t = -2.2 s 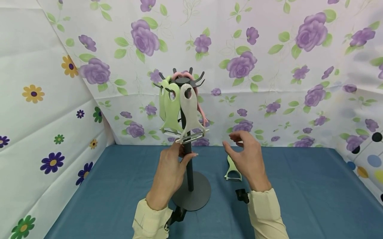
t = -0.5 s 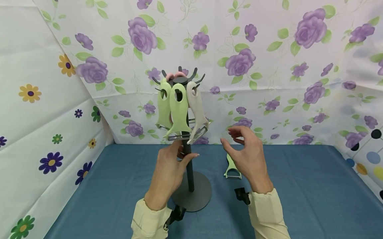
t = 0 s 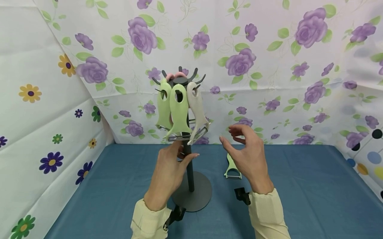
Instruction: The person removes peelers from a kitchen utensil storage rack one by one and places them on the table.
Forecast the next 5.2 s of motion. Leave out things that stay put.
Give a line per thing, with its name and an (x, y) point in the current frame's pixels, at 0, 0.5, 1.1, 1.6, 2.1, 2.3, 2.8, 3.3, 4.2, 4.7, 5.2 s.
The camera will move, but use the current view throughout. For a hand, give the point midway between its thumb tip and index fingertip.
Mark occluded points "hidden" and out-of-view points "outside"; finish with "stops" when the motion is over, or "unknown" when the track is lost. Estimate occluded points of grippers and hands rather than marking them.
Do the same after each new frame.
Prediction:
right hand: (221, 134) (220, 133) (219, 132) (217, 132) (215, 132) (213, 132) (210, 133) (207, 133) (204, 133) (198, 134) (197, 133)

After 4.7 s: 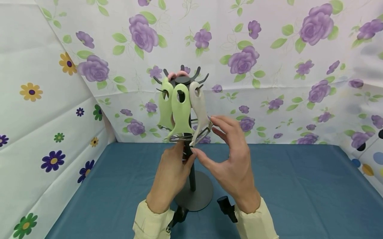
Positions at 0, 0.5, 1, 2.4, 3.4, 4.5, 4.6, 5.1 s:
white peeler: (201, 112) (201, 112) (200, 112) (208, 109) (211, 115) (221, 118) (223, 118) (231, 118)
right hand: (200, 134) (198, 133) (196, 133) (204, 132) (206, 135) (215, 134) (217, 134) (223, 132)

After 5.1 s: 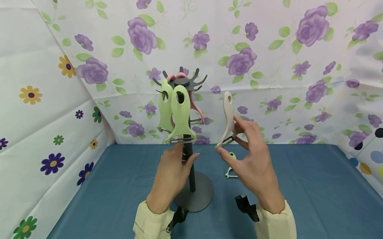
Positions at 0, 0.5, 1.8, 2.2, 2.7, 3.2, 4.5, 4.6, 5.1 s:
white peeler: (229, 118) (233, 118) (237, 119) (239, 121) (241, 122) (243, 123) (244, 126) stops
right hand: (222, 133) (226, 133) (229, 132) (232, 133) (234, 133) (235, 133) (238, 134) stops

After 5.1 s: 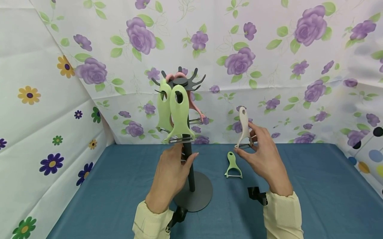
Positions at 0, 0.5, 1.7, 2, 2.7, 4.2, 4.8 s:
white peeler: (245, 126) (246, 128) (249, 132) (249, 133) (250, 135) (252, 140) (252, 142)
right hand: (239, 135) (240, 136) (242, 139) (243, 140) (244, 142) (246, 146) (246, 151)

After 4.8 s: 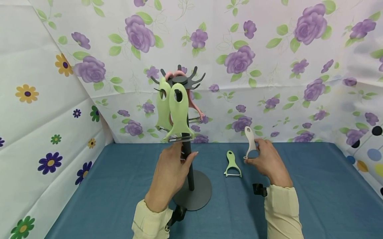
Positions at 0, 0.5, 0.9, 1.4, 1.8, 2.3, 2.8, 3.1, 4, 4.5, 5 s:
white peeler: (251, 141) (251, 144) (251, 145) (251, 147) (251, 148) (251, 151) (250, 153) (249, 154) (248, 157) stops
right hand: (245, 150) (245, 152) (246, 153) (246, 154) (246, 155) (246, 158) (246, 161) (245, 162) (245, 166) (244, 168) (244, 170)

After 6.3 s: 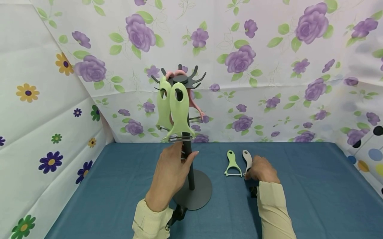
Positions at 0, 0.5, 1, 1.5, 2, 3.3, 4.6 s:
right hand: (245, 173) (245, 173) (245, 172) (245, 173) (245, 172) (245, 156) (243, 151)

